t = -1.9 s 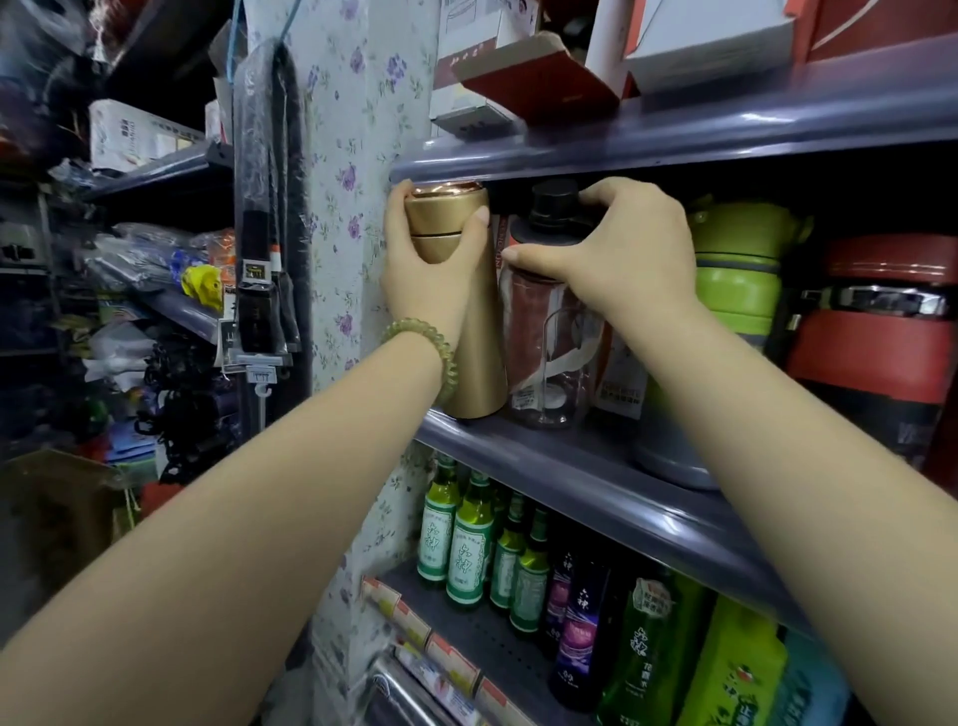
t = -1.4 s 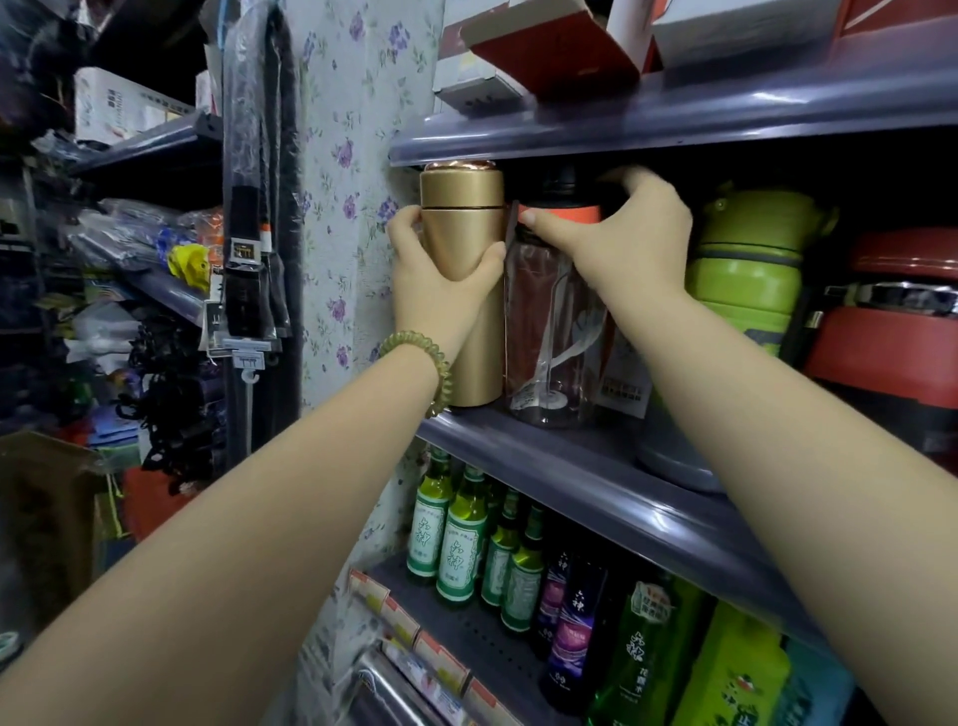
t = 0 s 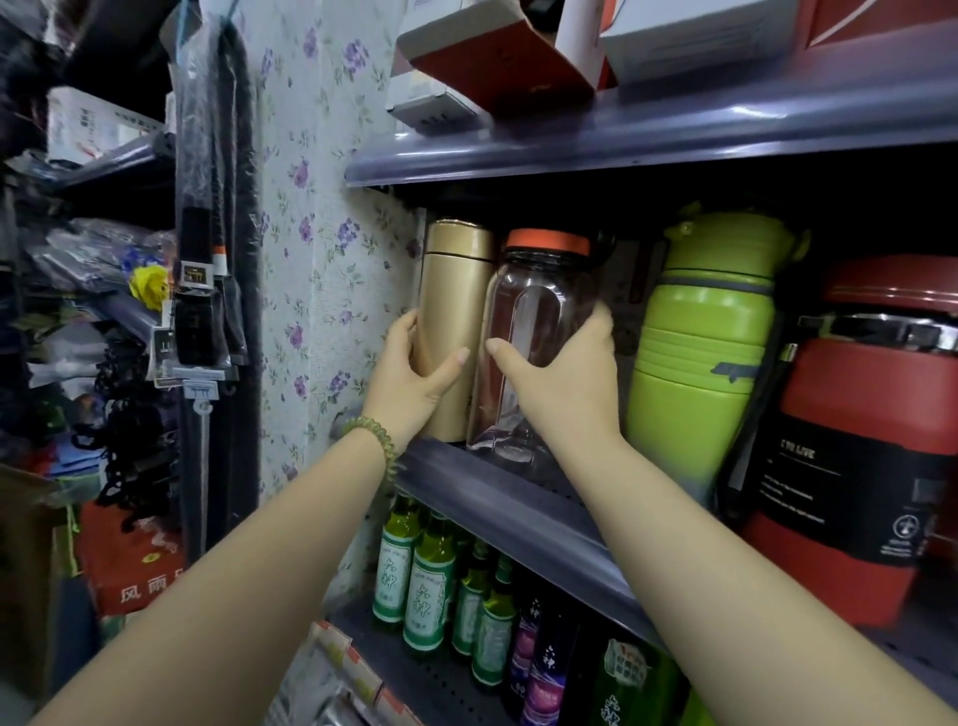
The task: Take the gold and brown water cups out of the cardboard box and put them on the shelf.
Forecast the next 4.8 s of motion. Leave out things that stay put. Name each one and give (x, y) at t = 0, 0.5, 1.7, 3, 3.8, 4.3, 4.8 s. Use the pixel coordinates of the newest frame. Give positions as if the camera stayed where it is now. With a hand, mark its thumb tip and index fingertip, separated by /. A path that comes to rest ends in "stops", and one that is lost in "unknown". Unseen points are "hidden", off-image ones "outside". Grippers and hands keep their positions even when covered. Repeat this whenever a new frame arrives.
clear leaf-print bottle with orange lid: (531, 344) (530, 345) (538, 347) (551, 351) (536, 344) stops
left hand: (475, 349)/(426, 305) (483, 353)/(413, 306) (473, 349)/(424, 287) (571, 412)/(513, 317) (565, 414)/(498, 327) (715, 427)/(632, 312) (715, 454)/(640, 351)
right hand: (496, 334)/(603, 289) (496, 340)/(606, 289) (475, 381)/(583, 361) (560, 445)/(574, 411) (538, 427)/(566, 389) (838, 413)/outside (783, 462)/(903, 451)

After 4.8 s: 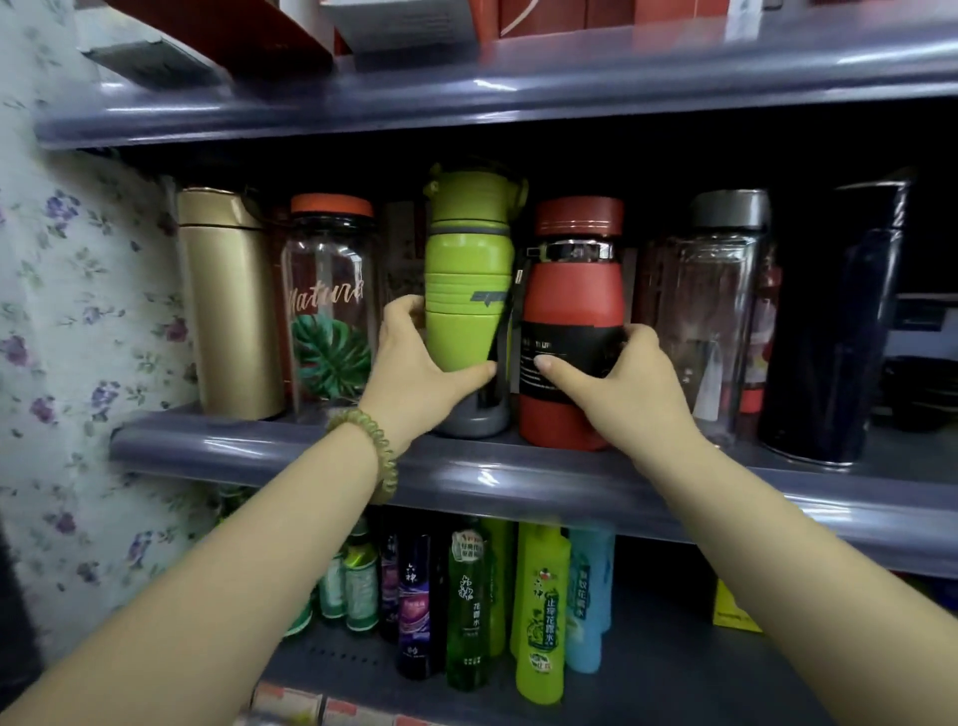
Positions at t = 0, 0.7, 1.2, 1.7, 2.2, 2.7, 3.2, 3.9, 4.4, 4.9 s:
green sport bottle: (469, 299) (488, 303) (471, 300) (474, 300) (477, 298) (458, 298) stops
left hand: (496, 365)/(428, 296) (517, 384)/(450, 304) (482, 378)/(433, 314) (529, 333)/(430, 294) (490, 354)/(489, 312) (467, 363)/(457, 316) (482, 386)/(454, 323) (694, 401)/(635, 297) (792, 389)/(665, 300) (738, 400)/(678, 332)
right hand: (535, 356)/(600, 332) (546, 372)/(612, 332) (543, 376)/(611, 331) (542, 378)/(619, 330) (539, 376)/(620, 321) (534, 392)/(617, 333) (523, 390)/(608, 343) (816, 357)/(910, 306) (779, 370)/(857, 339) (797, 382)/(850, 343)

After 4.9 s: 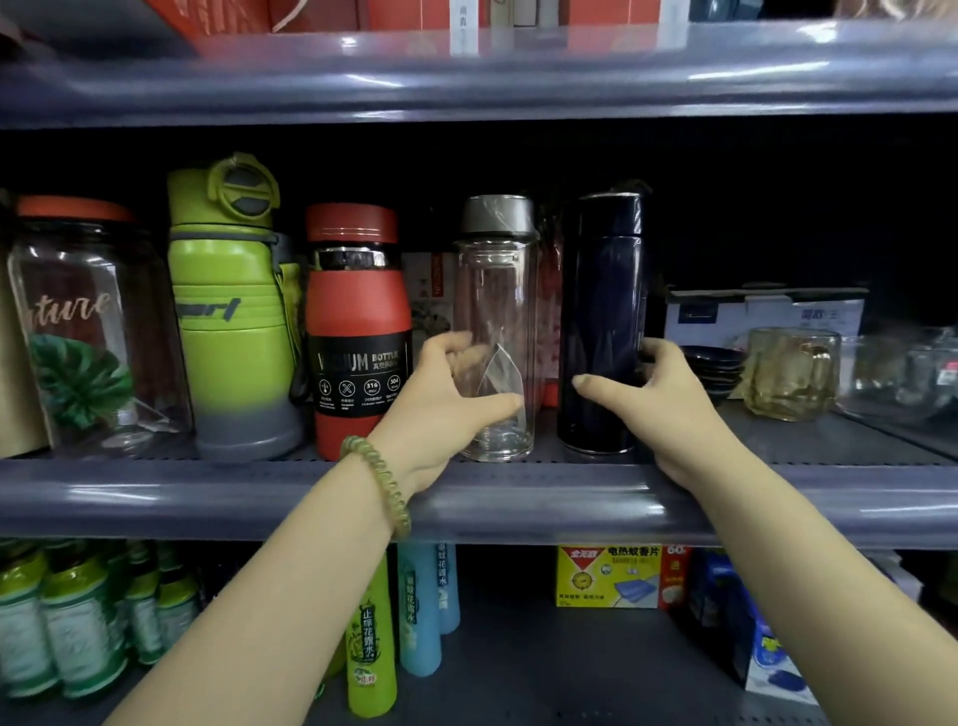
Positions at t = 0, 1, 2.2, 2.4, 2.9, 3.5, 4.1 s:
left hand: (520, 398)/(472, 335) (530, 382)/(475, 338) (515, 389)/(488, 346) (507, 389)/(490, 350) (505, 394)/(492, 357) (512, 402)/(435, 318) outside/(118, 724)
right hand: (570, 378)/(625, 339) (566, 372)/(629, 338) (577, 381)/(589, 357) (573, 400)/(595, 361) (580, 400)/(595, 376) (633, 380)/(678, 323) outside/(303, 655)

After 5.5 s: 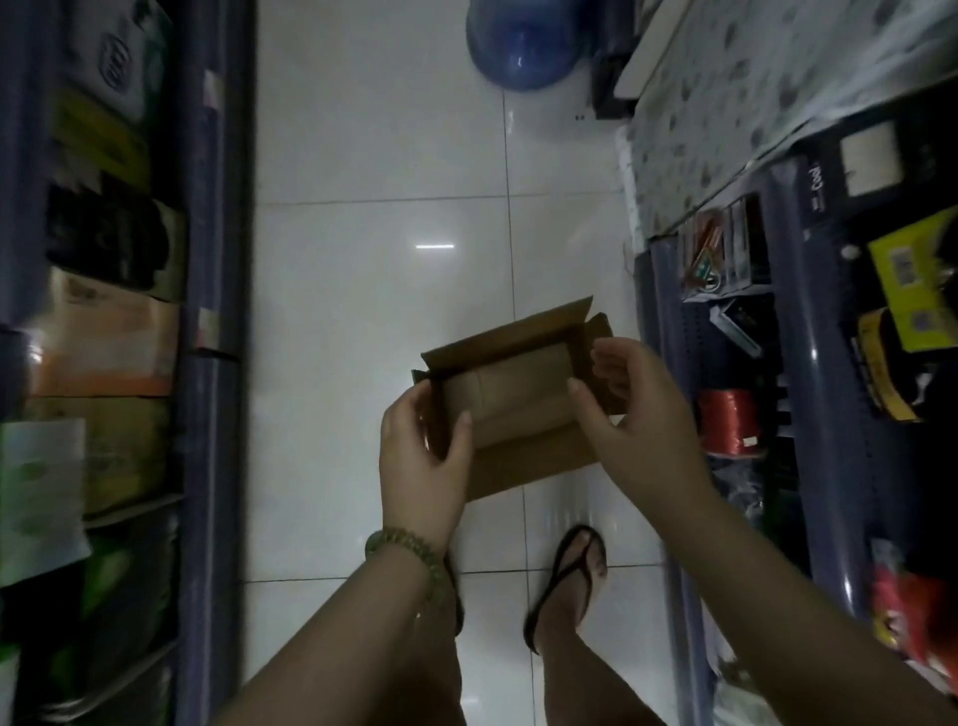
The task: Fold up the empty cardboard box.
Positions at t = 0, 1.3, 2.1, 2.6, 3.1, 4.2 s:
brown cardboard box: (513, 401) (520, 378) (513, 389) (511, 388) (510, 389) (512, 376)
left hand: (466, 412)/(434, 375) (462, 359)/(463, 327) (465, 379)/(450, 329) (449, 385)/(456, 353) (425, 463)/(448, 369) (438, 367)/(432, 340)
right hand: (569, 385)/(588, 340) (576, 365)/(579, 344) (564, 382)/(603, 325) (577, 391)/(586, 345) (573, 397)/(588, 346) (573, 375)/(592, 343)

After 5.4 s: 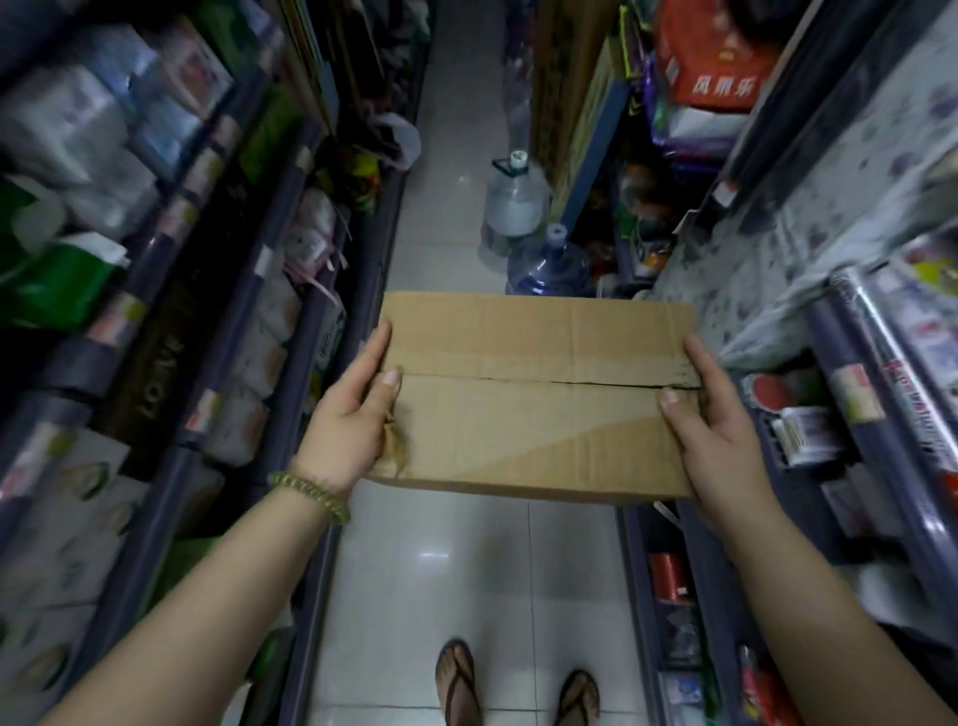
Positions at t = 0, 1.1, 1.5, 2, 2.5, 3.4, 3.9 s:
brown cardboard box: (534, 392) (515, 86) (472, 41) (444, 21) (435, 92) (439, 200) (443, 224)
left hand: (395, 372)/(386, 322) (416, 67)/(402, 42) (397, 27)/(389, 10) (386, 13)/(380, 0) (389, 92)/(384, 85) (406, 200)/(403, 195) (413, 226)/(409, 217)
right hand: (662, 391)/(686, 334) (597, 60)/(609, 25) (536, 22)/outside (492, 14)/outside (465, 88)/(478, 75) (461, 197)/(473, 190) (464, 224)/(475, 214)

